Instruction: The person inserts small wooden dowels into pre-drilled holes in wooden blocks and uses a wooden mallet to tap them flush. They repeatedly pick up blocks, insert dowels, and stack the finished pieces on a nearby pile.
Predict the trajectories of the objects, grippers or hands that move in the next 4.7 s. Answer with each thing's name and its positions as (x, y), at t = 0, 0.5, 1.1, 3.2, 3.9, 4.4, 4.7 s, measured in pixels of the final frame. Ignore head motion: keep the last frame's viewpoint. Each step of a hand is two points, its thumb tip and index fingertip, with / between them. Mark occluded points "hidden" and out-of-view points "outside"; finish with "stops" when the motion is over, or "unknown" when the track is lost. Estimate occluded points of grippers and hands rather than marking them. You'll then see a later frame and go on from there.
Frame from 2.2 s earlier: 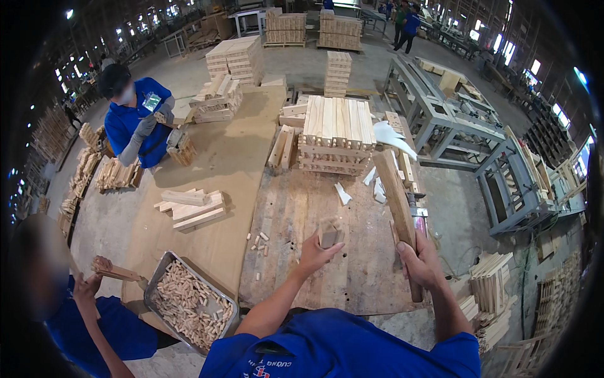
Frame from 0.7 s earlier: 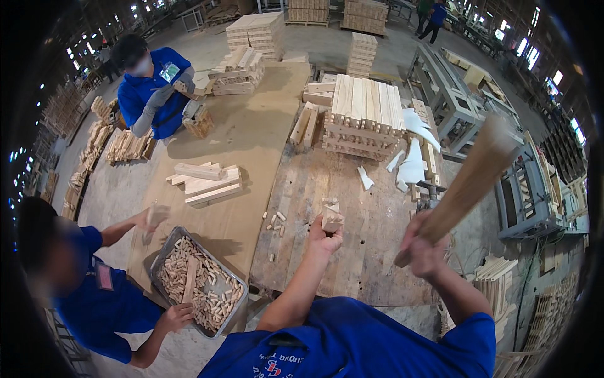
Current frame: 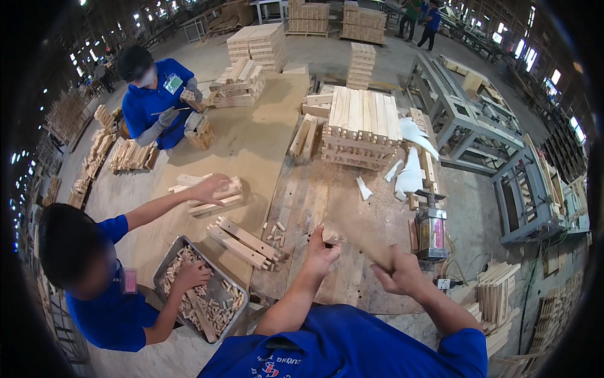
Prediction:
long wooden mallet stick: (363, 238) (366, 252) hidden (368, 246) stops
bunch of drilled wooden blocks: (331, 233) (312, 213) (328, 209) (367, 215) (361, 88) (356, 94) (355, 94)
left hand: (323, 223)/(330, 220) (307, 194)/(317, 198) (338, 204)/(346, 204) (377, 230)/(376, 223) (338, 220)/(330, 207) stops
right hand: (376, 268)/(388, 256) (376, 267)/(386, 257) (363, 243)/(345, 240) (376, 242)/(389, 220) (373, 99)/(374, 84) (369, 103)/(366, 90) (368, 102)/(366, 89)

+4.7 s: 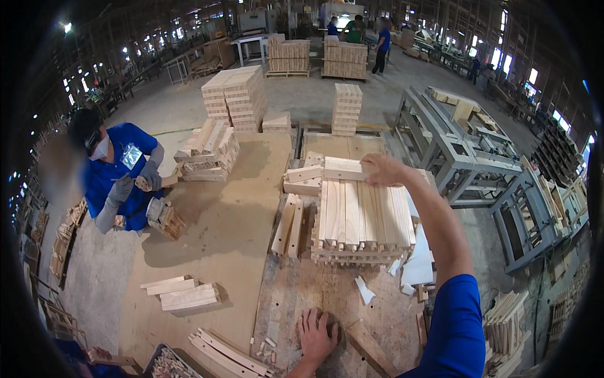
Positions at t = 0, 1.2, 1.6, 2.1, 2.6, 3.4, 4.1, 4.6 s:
long wooden mallet stick: (370, 350) (370, 350) (370, 350) (370, 350) (370, 350) (370, 350) (367, 319) (468, 258)
bunch of drilled wooden blocks: (349, 170) (364, 178) stops
bunch of drilled wooden blocks: (229, 355) (229, 355) (227, 356) (247, 370) (281, 373) outside (337, 364) (341, 362)
left hand: (336, 327)/(326, 315) (245, 346)/(214, 342) (242, 346)/(201, 344) outside/(228, 369) (274, 377)/(273, 366) outside/(315, 371) (353, 366)/(345, 349) (355, 363)/(346, 346)
right hand: (367, 182)/(363, 161) (382, 366)/(385, 352) (318, 377)/(313, 362) outside/(275, 375) outside/(298, 372) outside/(321, 368) (382, 367)/(392, 352) outside/(466, 371)

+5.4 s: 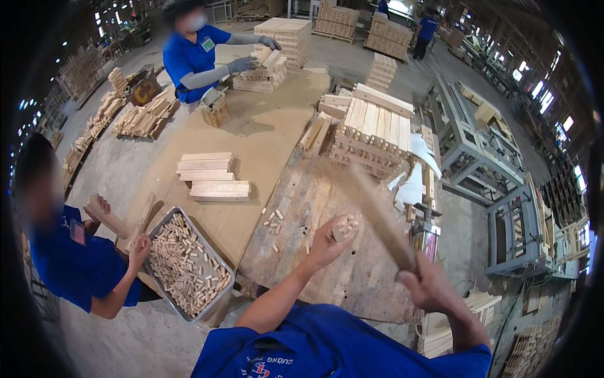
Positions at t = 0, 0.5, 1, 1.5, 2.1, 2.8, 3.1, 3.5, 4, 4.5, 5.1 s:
long wooden mallet stick: (387, 225) (409, 194) (423, 181) (474, 171) (377, 232) (386, 227) (371, 224) (359, 234) (359, 227) (355, 248) (378, 239)
bunch of drilled wooden blocks: (344, 230) (345, 227) (344, 225) (344, 227) (344, 232) (340, 234) (334, 233) (332, 231) (330, 233) (316, 263) (325, 257)
left hand: (355, 233)/(352, 215) (354, 235)/(350, 214) (353, 234)/(349, 213) (352, 234)/(349, 213) (354, 236)/(349, 216) (332, 217)/(342, 219) (327, 223)/(338, 221) (328, 217)/(335, 212) (324, 218)/(332, 216) (313, 247)/(326, 251) (315, 248)/(329, 254)
right hand: (407, 273)/(417, 264) (420, 267)/(422, 254) (423, 263)/(426, 256) (439, 248)/(441, 235) (395, 273)/(407, 262) (384, 270)/(388, 269) (379, 274)/(389, 266) (383, 278)/(394, 268) (385, 265)/(396, 256) (363, 278)/(375, 263) (326, 267)/(325, 246)

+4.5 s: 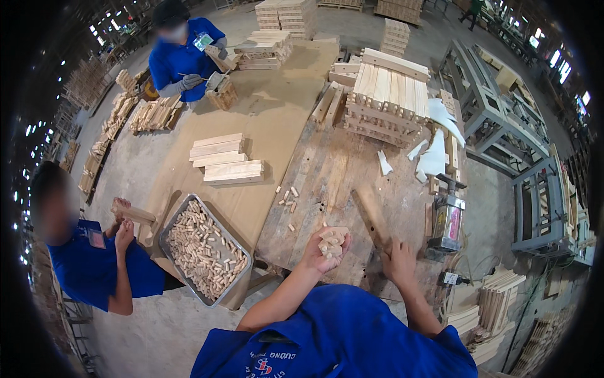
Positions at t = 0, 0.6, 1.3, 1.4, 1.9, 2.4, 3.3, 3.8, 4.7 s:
bunch of drilled wooden blocks: (332, 242) (341, 235) (339, 226) (335, 229) (349, 227) (352, 235) (342, 235) (358, 238) (320, 213)
small white foam scrap: (384, 163) (384, 163) (386, 162) (378, 162) (362, 200) (364, 227) (351, 224) (364, 245) hidden
left hand: (329, 225)/(342, 229) (332, 225)/(347, 231) (353, 236)/(352, 220) (350, 237)/(349, 223) (359, 235)/(354, 216) (359, 241)/(354, 218) (356, 245)/(340, 208) (359, 250)/(354, 221) (318, 209)/(324, 187)
right hand: (383, 256)/(395, 239) (340, 247)/(338, 225) (383, 172)/(390, 164) (381, 168)/(389, 163) (378, 207)/(379, 198) (373, 239)/(375, 235) (366, 239)/(367, 231) (378, 250)/(374, 249) (335, 245)/(342, 227)

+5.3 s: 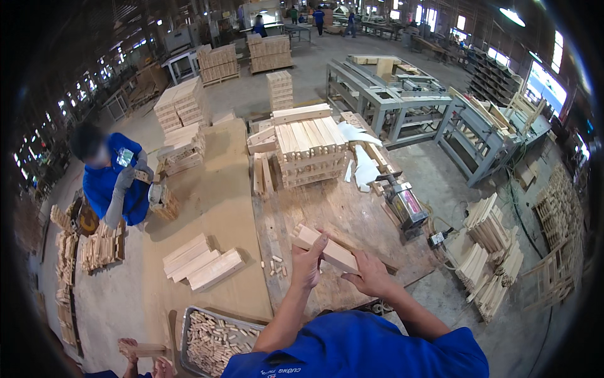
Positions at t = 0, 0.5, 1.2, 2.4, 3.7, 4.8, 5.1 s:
bunch of drilled wooden blocks: (327, 249) (342, 259) (315, 206) (306, 124) stops
pair of drilled wooden blocks: (215, 269) (215, 269) (215, 269) (215, 269) (215, 269) (270, 248) (288, 248)
left hand: (324, 240)/(312, 225) (353, 261)/(342, 240) (294, 208)/(272, 206) (277, 128)/(271, 127) (255, 261)/(246, 257) (285, 256)/(267, 251) (297, 243)/(284, 242)
right hand: (344, 277)/(351, 254) (338, 279)/(337, 265) (342, 221)/(341, 201) (324, 127)/(331, 121) (370, 249)/(371, 233) (338, 265)/(334, 247) (308, 280)/(303, 260)

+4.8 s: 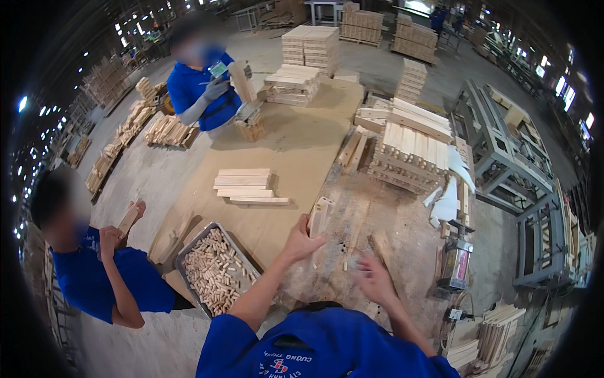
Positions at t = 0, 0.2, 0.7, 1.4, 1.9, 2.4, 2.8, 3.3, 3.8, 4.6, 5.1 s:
pair of drilled wooden blocks: (319, 221) (334, 232) (340, 255) (332, 273) (322, 284) (314, 291) (320, 289) (329, 275) (354, 305) (309, 307) (281, 310)
left hand: (327, 236)/(316, 220) (345, 233)/(335, 224) (330, 253)/(331, 242) (333, 282)/(324, 256) (326, 289)/(319, 264) (286, 260)/(301, 256) (297, 253)/(318, 246) (347, 279)/(329, 262) (358, 314)/(357, 294) (320, 313)/(317, 294) (304, 313)/(293, 297)
right hand: (364, 275)/(373, 257) (330, 271)/(339, 249) (332, 286)/(340, 268) (329, 299)/(330, 278) (330, 306)/(328, 288) (335, 277)/(338, 265) (326, 289)/(321, 280) (348, 302)/(345, 280) (346, 311)/(342, 300) (315, 312)/(305, 300) (341, 272)/(349, 259)

